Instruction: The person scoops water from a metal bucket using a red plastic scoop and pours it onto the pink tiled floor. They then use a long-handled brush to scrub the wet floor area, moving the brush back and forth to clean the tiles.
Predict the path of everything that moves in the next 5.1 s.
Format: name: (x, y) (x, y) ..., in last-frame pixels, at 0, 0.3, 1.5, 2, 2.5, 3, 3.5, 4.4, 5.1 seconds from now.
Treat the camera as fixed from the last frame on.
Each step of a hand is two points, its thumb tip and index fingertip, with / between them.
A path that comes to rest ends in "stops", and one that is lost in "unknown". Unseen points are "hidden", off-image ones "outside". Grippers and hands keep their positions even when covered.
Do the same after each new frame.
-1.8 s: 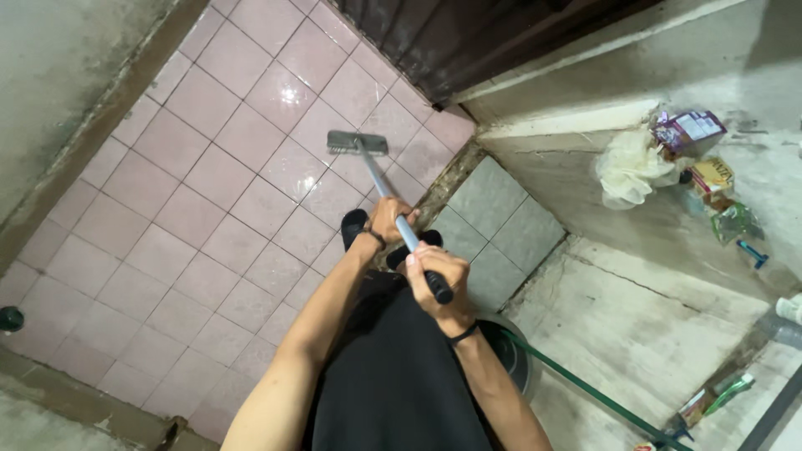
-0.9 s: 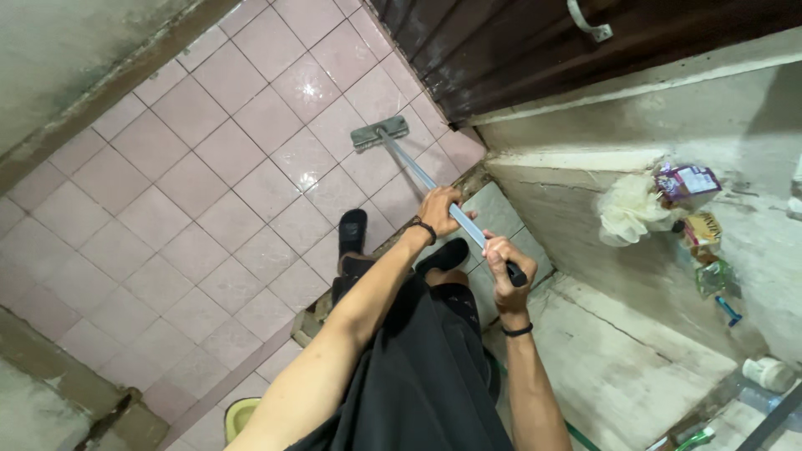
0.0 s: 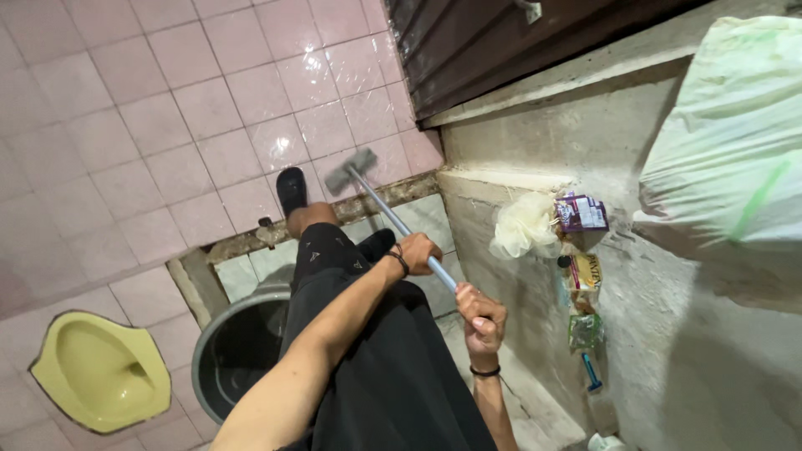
long-handled gray scrub brush: (390, 214) (343, 156) (260, 125) (269, 153) (262, 86) (253, 107) (222, 53) (196, 74) (170, 20)
left hand: (432, 268)/(435, 264) (390, 212)/(390, 210) (337, 169)/(330, 172) (356, 189)/(343, 202) (342, 142)/(330, 150) (336, 149)/(323, 162) (304, 110)/(294, 119) (289, 125)/(285, 133) (270, 80)/(260, 88)
right hand: (477, 323)/(473, 324) (417, 259)/(410, 257) (291, 191)/(312, 202) (309, 244)/(321, 248) (299, 184)/(309, 189) (281, 177)/(299, 190) (237, 134)/(256, 147) (218, 136)/(243, 155) (188, 57)/(212, 83)

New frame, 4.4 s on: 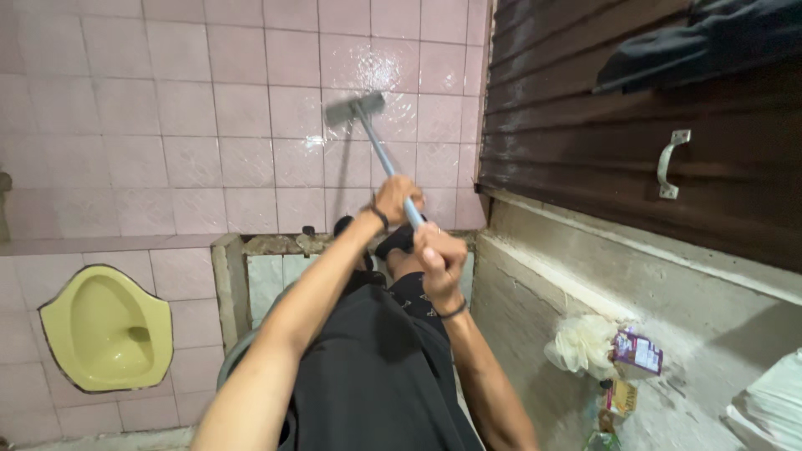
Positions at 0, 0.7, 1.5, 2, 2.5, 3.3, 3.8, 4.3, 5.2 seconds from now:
long-handled gray scrub brush: (382, 155) (383, 110) (363, 34) (359, 45) (345, 48) (303, 56) (290, 63) (291, 51) outside
left hand: (419, 201)/(413, 205) (421, 161)/(409, 165) (408, 106)/(396, 111) (408, 114)/(398, 118) (409, 101)/(399, 111) (375, 116)/(365, 125) (365, 110)/(356, 121) (369, 97)/(367, 105) (356, 58)/(354, 67)
right hand: (427, 248)/(429, 260) (431, 183)/(430, 200) (415, 104)/(416, 125) (409, 110)/(413, 128) (429, 102)/(425, 118) (362, 113)/(373, 130) (346, 117)/(358, 130) (348, 86)/(368, 110) (338, 41)/(357, 64)

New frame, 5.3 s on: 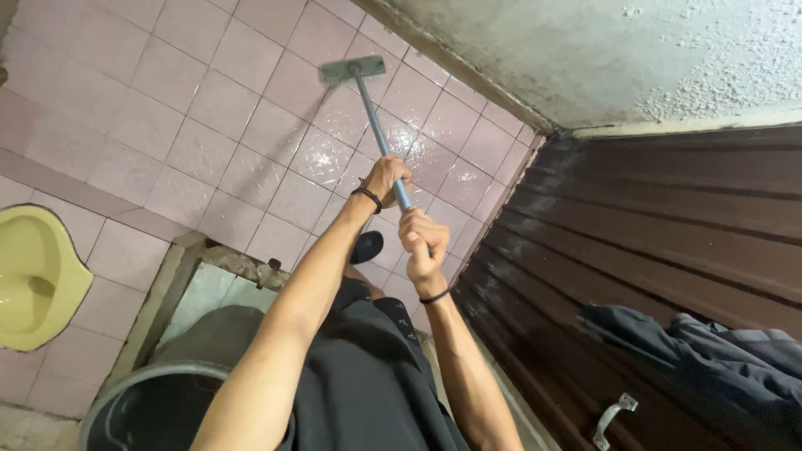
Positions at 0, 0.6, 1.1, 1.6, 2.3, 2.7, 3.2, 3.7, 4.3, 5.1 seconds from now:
long-handled gray scrub brush: (378, 132) (387, 121) (383, 74) (387, 40) (417, 49) (435, 31) (497, 53) (445, 58) (444, 117) (461, 185)
left hand: (407, 184)/(398, 186) (424, 176)/(412, 182) (432, 146)/(422, 150) (438, 116)/(427, 121) (474, 115)/(464, 119) (500, 88)/(491, 93) (556, 86)/(548, 91) (506, 101)/(503, 108) (503, 153)/(496, 162) (499, 216)/(493, 221)
right hand: (407, 231)/(414, 246) (433, 217)/(436, 232) (444, 163)/(445, 176) (449, 129)/(451, 145) (522, 107)/(524, 123) (557, 92)/(557, 102) (653, 64)/(639, 91) (588, 117)/(585, 122) (570, 193)/(576, 196) (559, 291)/(555, 292)

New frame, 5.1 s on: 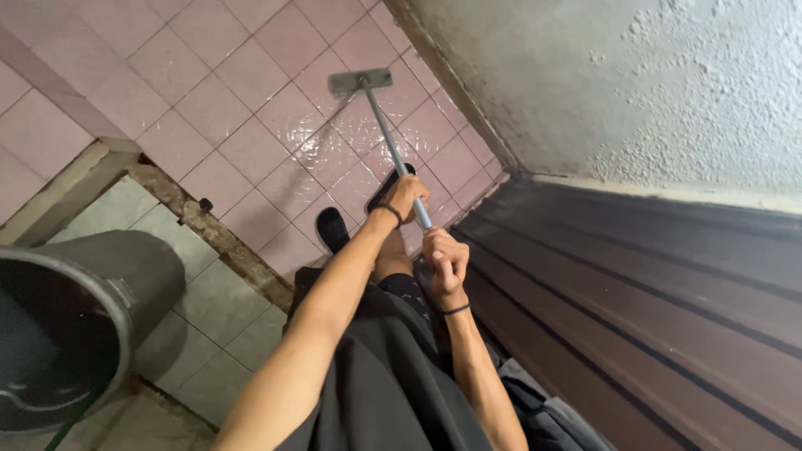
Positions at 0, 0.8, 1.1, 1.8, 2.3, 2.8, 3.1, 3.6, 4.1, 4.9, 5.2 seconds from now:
long-handled gray scrub brush: (390, 143) (443, 187) (459, 151) (464, 168) (488, 145) (537, 156) (521, 122) (564, 143) (515, 87) (461, 30) (472, 21)
left hand: (426, 202)/(419, 204) (454, 244)/(442, 240) (454, 221)/(447, 216) (473, 238)/(463, 232) (502, 204)/(489, 202) (552, 217)/(550, 211) (548, 191)/(544, 184) (592, 202)/(588, 196) (546, 152)/(543, 147) (502, 103)/(494, 106) (522, 91)/(507, 96)
right hand: (435, 255)/(436, 263) (481, 293)/(466, 300) (477, 258)/(466, 271) (511, 270)/(494, 283) (554, 232)/(533, 243) (645, 234)/(619, 244) (641, 209)/(615, 222) (701, 208)/(670, 223) (654, 154)/(631, 168) (586, 96)/(566, 119) (613, 66)/(581, 100)

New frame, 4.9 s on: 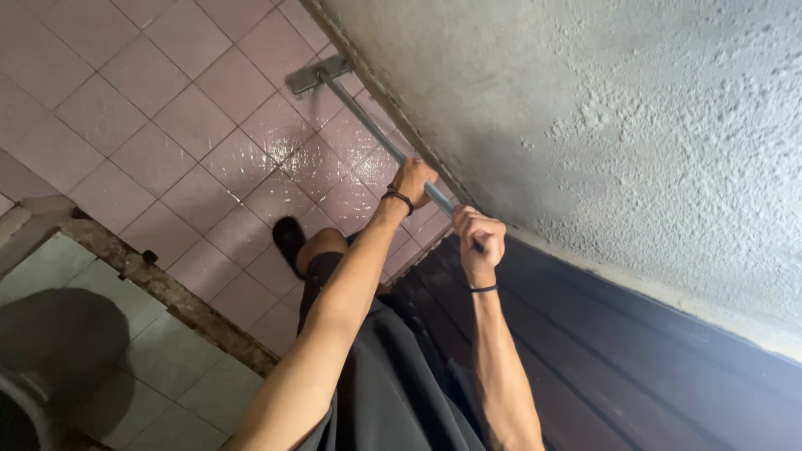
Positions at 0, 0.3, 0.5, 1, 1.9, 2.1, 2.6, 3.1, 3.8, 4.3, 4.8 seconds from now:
long-handled gray scrub brush: (376, 132) (382, 130) (364, 96) (328, 44) outside (297, 1) outside outside outside outside outside
left hand: (434, 183)/(427, 185) (449, 181)/(434, 184) (431, 148)/(423, 154) (396, 121)/(392, 123) (374, 73)/(364, 73) (379, 86)/(377, 87) (387, 81)/(381, 79) (380, 67)/(374, 65) (383, 70)/(370, 65) (372, 54)/(368, 49) (381, 67)/(378, 54)
right hand: (484, 239)/(472, 247) (500, 228)/(481, 238) (481, 187)/(463, 200) (432, 126)/(432, 146) (391, 60)/(400, 78) (406, 72)/(409, 93) (409, 49)/(408, 74) (407, 29)/(405, 65) (400, 39)/(407, 68) outside/(410, 33) (415, 6)/(413, 47)

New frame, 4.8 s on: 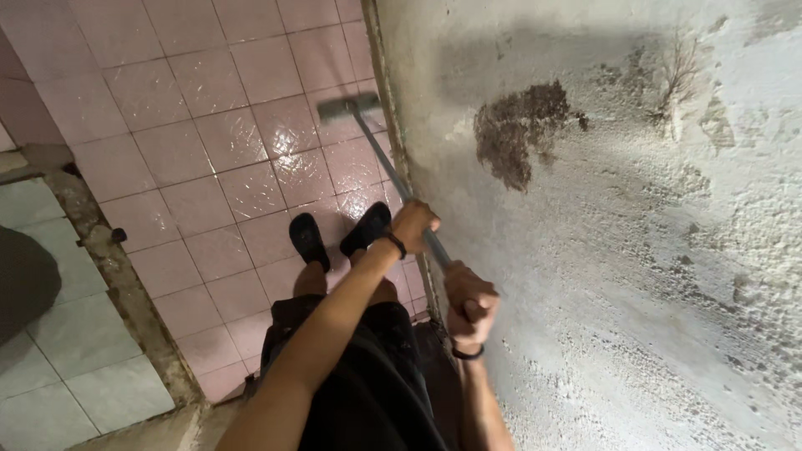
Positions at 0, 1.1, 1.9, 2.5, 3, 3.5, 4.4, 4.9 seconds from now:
long-handled gray scrub brush: (390, 169) (375, 142) (372, 111) (379, 100) (377, 79) (373, 57) (357, 5) outside
left hand: (426, 239)/(428, 231) (416, 210)/(417, 210) (419, 181)/(419, 178) (432, 174)/(423, 173) (435, 159)/(425, 158) (432, 143)/(421, 140) (421, 106)/(419, 106) (409, 88)/(408, 83)
right hand: (479, 305)/(464, 313) (460, 268)/(446, 275) (459, 227)/(454, 242) (469, 204)/(462, 223) (480, 181)/(470, 204) (473, 161)/(466, 182) (461, 81)/(457, 116) (437, 41)/(429, 82)

